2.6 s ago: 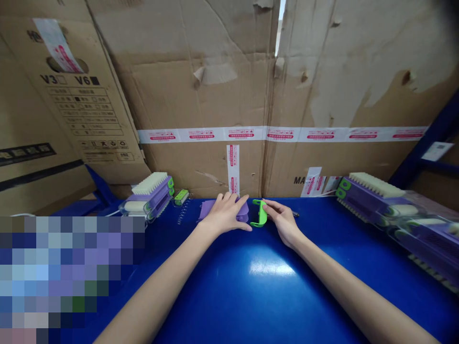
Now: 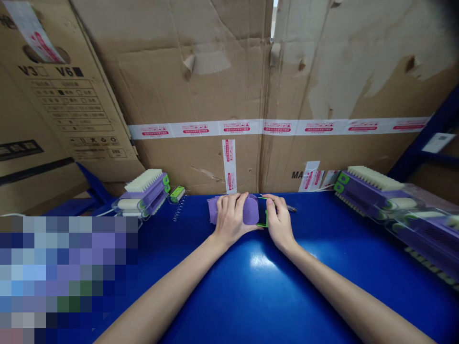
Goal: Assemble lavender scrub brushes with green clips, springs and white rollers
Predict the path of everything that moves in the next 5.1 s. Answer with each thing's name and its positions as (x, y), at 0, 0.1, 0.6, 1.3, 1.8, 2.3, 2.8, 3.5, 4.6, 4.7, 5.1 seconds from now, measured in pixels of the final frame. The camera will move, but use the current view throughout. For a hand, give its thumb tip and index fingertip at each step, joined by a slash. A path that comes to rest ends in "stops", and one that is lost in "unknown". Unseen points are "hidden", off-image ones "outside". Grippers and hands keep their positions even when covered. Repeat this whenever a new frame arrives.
lavender scrub brush body: (234, 210) (236, 211) (239, 207) (242, 212) (243, 212) (239, 214) (240, 213) (238, 216) (238, 213) (238, 212) (242, 210)
green U-shaped end clip: (266, 217) (264, 222) (265, 216) (265, 208) (265, 201) (260, 205) (262, 204) (261, 207) (261, 217) stops
left hand: (261, 222)/(247, 194) (262, 225)/(251, 194) (254, 224)/(255, 191) (257, 223)/(257, 197) (256, 220)/(259, 199) (255, 224)/(255, 201) (255, 223)/(259, 202) (257, 227)/(257, 203) (251, 229)/(252, 202) (252, 228)/(252, 202) (248, 233)/(247, 196)
right hand: (270, 199)/(262, 196) (267, 200)/(259, 198) (268, 197)/(261, 198) (271, 198)/(263, 197) (273, 202)/(263, 197) (265, 208)/(257, 202) (266, 203)/(259, 197) (265, 201)/(258, 199) (258, 202)/(253, 196) (258, 201)/(254, 195) (262, 198)/(257, 193)

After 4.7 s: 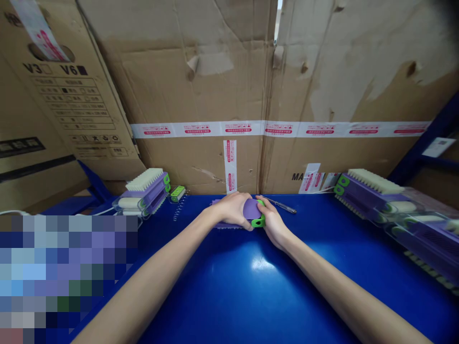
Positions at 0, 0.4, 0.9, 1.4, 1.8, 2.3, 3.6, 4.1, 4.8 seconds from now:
lavender scrub brush body: (239, 212) (243, 210) (244, 209) (244, 211) (243, 208) (236, 210) (234, 201) stops
green U-shaped end clip: (260, 217) (263, 217) (262, 219) (261, 220) (259, 213) hidden (219, 211) stops
metal coil spring: (178, 209) (178, 209) (178, 209) (178, 209) (178, 209) (178, 209) hidden (201, 221) (209, 222)
left hand: (252, 229)/(253, 202) (248, 233)/(248, 196) (240, 226)/(234, 195) (243, 229)/(236, 196) (241, 224)/(231, 198) (239, 228)/(240, 214) (188, 202)/(184, 197) (189, 193)/(179, 190) (178, 184)/(183, 184)
right hand: (259, 202)/(255, 196) (262, 199)/(258, 194) (263, 196)/(260, 192) (262, 197)/(259, 193) (264, 199)/(263, 192) (282, 195)/(274, 193) (266, 201)/(261, 196) stops

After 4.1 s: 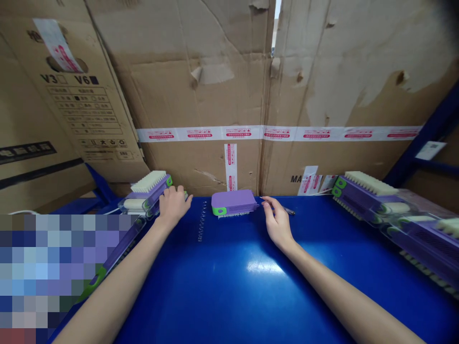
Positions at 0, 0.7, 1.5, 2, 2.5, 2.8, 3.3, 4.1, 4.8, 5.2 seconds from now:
flat green slotted clip: (180, 195) (176, 198) (181, 209) (184, 215) (181, 211) (180, 209) (177, 204) (198, 192) (215, 182) (228, 197)
small white roller: hidden (180, 191) (184, 202) (186, 207) (186, 207) (188, 202) (181, 196) (180, 196) (213, 196) (238, 218)
clear plastic cover: hidden (184, 188) (184, 201) (187, 208) (186, 209) (188, 203) (184, 192) (182, 211) (182, 206) (182, 206)
left hand: (191, 195)/(182, 192) (181, 186)/(186, 185) (188, 200)/(185, 199) (189, 201)/(185, 198) (189, 201)/(184, 204) (196, 202)/(187, 202) (181, 188)/(183, 187) (189, 195)/(181, 196) (220, 196)/(216, 186) (243, 221)/(247, 208)
right hand: (265, 203)/(260, 198) (266, 203)/(261, 198) (265, 203)/(260, 199) (265, 204)/(260, 199) (265, 203)/(260, 199) (265, 203)/(260, 199) (265, 203)/(260, 198) (265, 203)/(260, 199) (260, 209)/(255, 201) (254, 220)/(249, 204)

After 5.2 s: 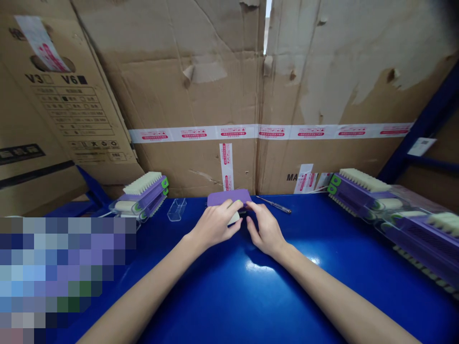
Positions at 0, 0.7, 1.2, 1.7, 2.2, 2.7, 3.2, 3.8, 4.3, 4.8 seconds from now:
green U-shaped end clip: (216, 212) (216, 212) (216, 212) (219, 211) (218, 197) stops
metal coil spring: (206, 225) (206, 225) (206, 225) (196, 200) (235, 206) (274, 196) (271, 198) (274, 210) (272, 216) (272, 212)
flat green slotted clip: (223, 197) (246, 221) (241, 225) (241, 225) (243, 226) (244, 225) (244, 221) (241, 222) (242, 221) (237, 220)
small white roller: (234, 218) (198, 206) (194, 208) (190, 211) (186, 213) stops
left hand: (239, 221)/(243, 208) (202, 204)/(198, 204) (200, 206)/(196, 205) (202, 207)/(193, 215) (233, 217)/(228, 223) (245, 228)/(247, 220) (249, 213)/(248, 215) (250, 217)/(247, 213) stops
right hand: (250, 220)/(244, 204) (253, 215)/(248, 213) (248, 224)/(246, 215) (248, 223)/(242, 210) (255, 216)/(251, 192) (262, 199)/(261, 203) (254, 204)/(254, 206) (248, 213)/(255, 211) (246, 215)/(251, 214) (245, 216)/(248, 212)

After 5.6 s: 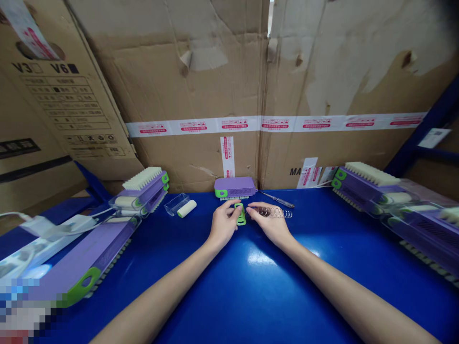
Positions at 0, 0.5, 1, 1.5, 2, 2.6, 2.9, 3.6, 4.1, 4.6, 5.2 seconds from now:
metal coil spring: (273, 212) (268, 214) (269, 213) (265, 218) (266, 217) (261, 223) (261, 216) (260, 201) (262, 194) (267, 214) (275, 205)
flat green slotted clip: (240, 215) (245, 213) (245, 212) (243, 212) (243, 211) (243, 216) (244, 219) (248, 221) (247, 216) (244, 211) (243, 209)
left hand: (244, 206)/(243, 202) (246, 210)/(246, 199) (248, 214)/(245, 200) (247, 213)/(244, 198) (246, 212)/(243, 198) (245, 215)/(245, 202) (246, 215)/(248, 204) (249, 220)/(253, 205) (252, 215)/(249, 202) (249, 213)/(245, 199) (248, 210)/(241, 197)
right hand: (247, 208)/(247, 207) (246, 211)/(246, 208) (245, 212)/(244, 208) (245, 216)/(242, 210) (246, 215)/(244, 209) (247, 222)/(239, 212) (245, 219)/(242, 213) (249, 210)/(246, 212) (248, 209)/(244, 211) (246, 213)/(243, 208) (250, 208)/(249, 207)

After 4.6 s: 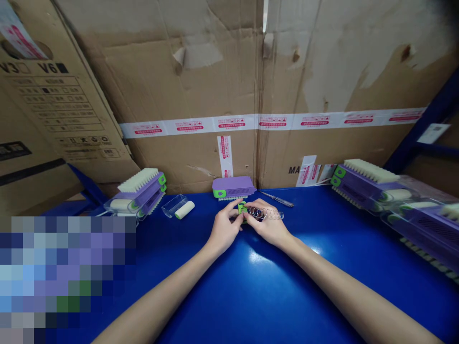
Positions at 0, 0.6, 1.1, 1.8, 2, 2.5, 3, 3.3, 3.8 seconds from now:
metal coil spring: (265, 214) (273, 205) (266, 211) (262, 227) (262, 223) (261, 220) (258, 207) (256, 207) (250, 206)
flat green slotted clip: (242, 211) (241, 210) (239, 209) (242, 216) (244, 217) (246, 221) stops
left hand: (247, 213)/(243, 199) (247, 210)/(239, 197) (243, 213)/(239, 197) (245, 214)/(245, 203) (245, 217)/(246, 204) (248, 217)/(247, 208) (248, 215)/(248, 207) (250, 222)/(248, 205) (250, 222)/(253, 208)
right hand: (245, 214)/(242, 209) (248, 208)/(247, 207) (243, 214)/(245, 211) (245, 221)/(239, 213) (245, 222)/(240, 214) (243, 226)/(242, 215) (245, 222)/(242, 217) stops

